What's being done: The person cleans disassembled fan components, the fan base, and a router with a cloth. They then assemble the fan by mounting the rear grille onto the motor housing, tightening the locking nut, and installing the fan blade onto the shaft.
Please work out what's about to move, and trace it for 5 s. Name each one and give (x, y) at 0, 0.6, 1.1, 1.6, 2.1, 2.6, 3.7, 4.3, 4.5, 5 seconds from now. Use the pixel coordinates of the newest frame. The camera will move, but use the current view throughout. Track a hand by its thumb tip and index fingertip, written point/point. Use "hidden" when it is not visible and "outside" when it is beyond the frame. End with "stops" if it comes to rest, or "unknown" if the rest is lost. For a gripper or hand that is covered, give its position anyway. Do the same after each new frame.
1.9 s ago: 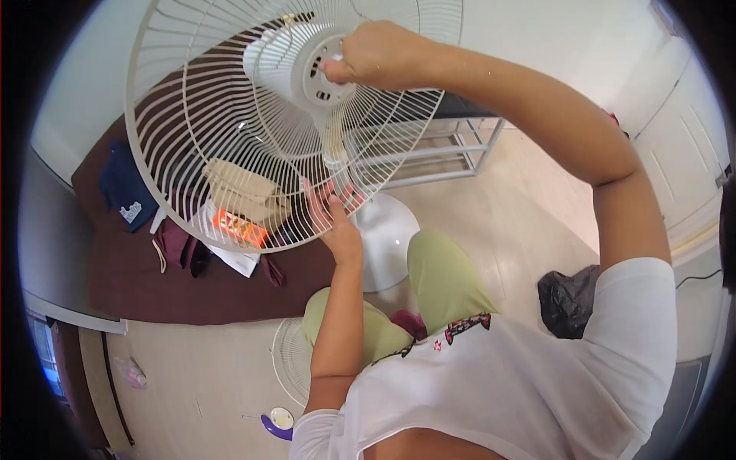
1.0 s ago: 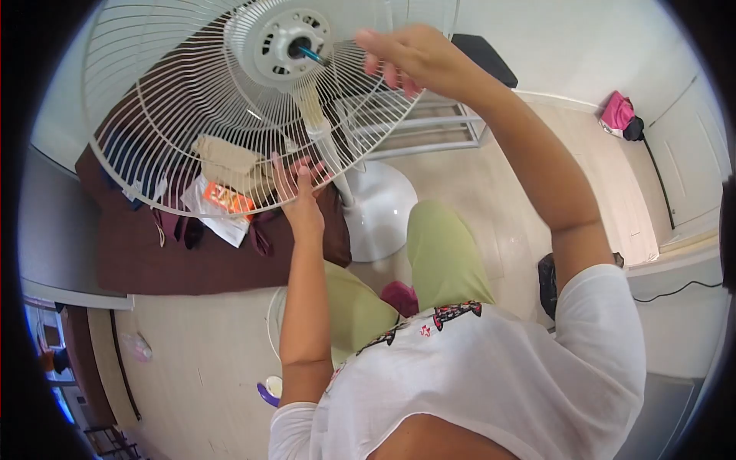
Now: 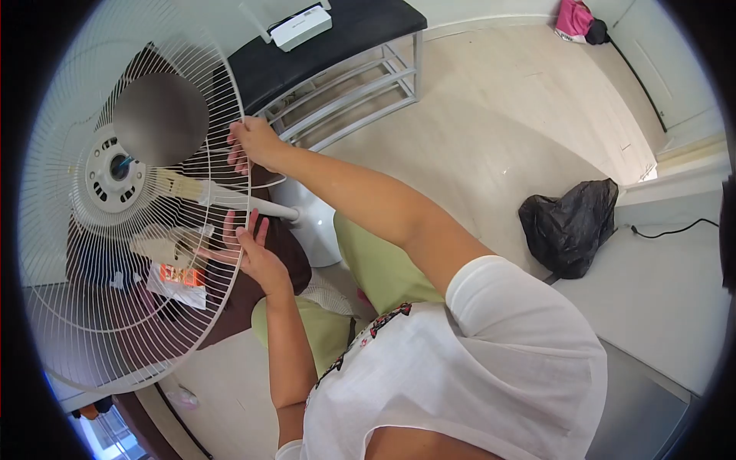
white pedestal fan with rear grille: (138, 184) (158, 162) (196, 121) (196, 129) (196, 137) (197, 146) (217, 114) stops
white front fan grille: (327, 299) (327, 299) (327, 299) (327, 299) (327, 299) (327, 299) (327, 299) (327, 299) (298, 346) (222, 410)
cream blade locking cap: hidden hidden hidden hidden hidden hidden (300, 328) (300, 328) (304, 326) (317, 320)
left hand: (242, 224)/(233, 210) (218, 204)/(188, 209) (227, 177)/(190, 176) (247, 171)/(199, 173) (259, 148)/(210, 143) (253, 138)/(221, 132) (256, 309)/(240, 291) (330, 382)/(321, 390) (336, 378)/(336, 379) (284, 439)/(281, 438)
right hand: (232, 118)/(231, 133) (223, 105)/(227, 124) (206, 108)/(216, 122) (266, 92)/(268, 113) (295, 127)/(285, 134) (293, 173)/(284, 170) (285, 188)/(280, 177) (308, 324)/(297, 332) (307, 325)/(301, 333) (315, 326)/(314, 324)

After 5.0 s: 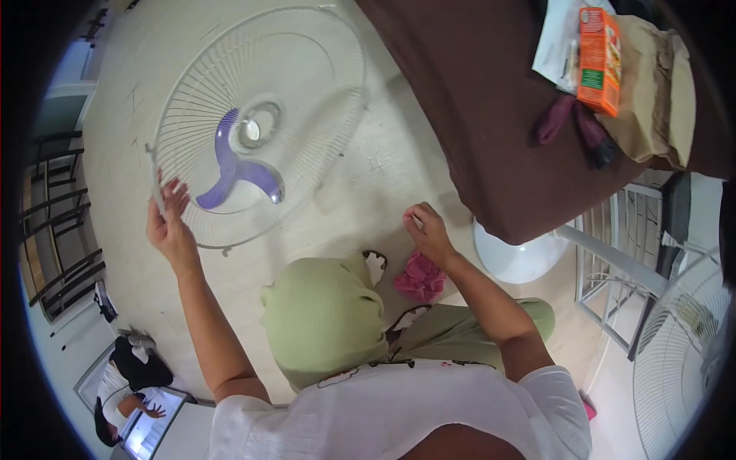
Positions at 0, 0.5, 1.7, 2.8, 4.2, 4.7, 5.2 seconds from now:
white front fan grille: (260, 127) (220, 101) (326, 134) stops
purple fan blade: (231, 169) (231, 169) (232, 172) outside (659, 294) (671, 349) (678, 356)
cream blade locking cap: (416, 221) (444, 226) (564, 191) (612, 239) hidden hidden hidden
left hand: (168, 190)/(166, 173) (187, 183)/(170, 144) (239, 171)/(214, 172) (195, 5)/outside (690, 331)/(702, 310) unknown
right hand: (408, 217)/(408, 214) (431, 218)/(435, 217) (579, 174)/(568, 156) (621, 224)/(618, 209) unknown

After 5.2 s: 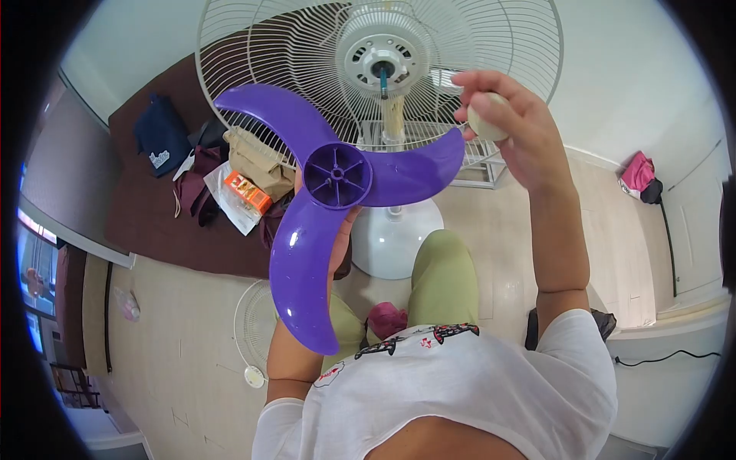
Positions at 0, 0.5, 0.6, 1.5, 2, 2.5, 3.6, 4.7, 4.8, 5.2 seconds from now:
purple fan blade: (338, 175) (377, 173) (383, 143) (393, 109) (397, 186) (397, 123) (385, 106) (379, 95) (379, 94) (381, 83)
cream blade locking cap: (488, 118) (477, 121) (475, 121) (457, 125) (457, 134) (457, 143) (443, 106) (432, 92) (432, 90) (431, 81)
left hand: (304, 199)/(319, 161) (373, 172)/(360, 143) (380, 166)/(363, 141) (389, 176)/(349, 125) (397, 221)/(377, 179) (384, 168)/(367, 137) (373, 119)/(385, 90) (368, 104)/(379, 73) (370, 101)/(381, 72) (371, 92)/(383, 54)
right hand: (473, 101)/(455, 86) (416, 170)/(410, 136) (414, 163)/(413, 129) (420, 129)/(432, 99) (432, 217)/(427, 197) (421, 146)/(433, 105) (408, 111)/(416, 80) (400, 95)/(408, 69) (401, 93)/(408, 67) (400, 84)/(409, 61)

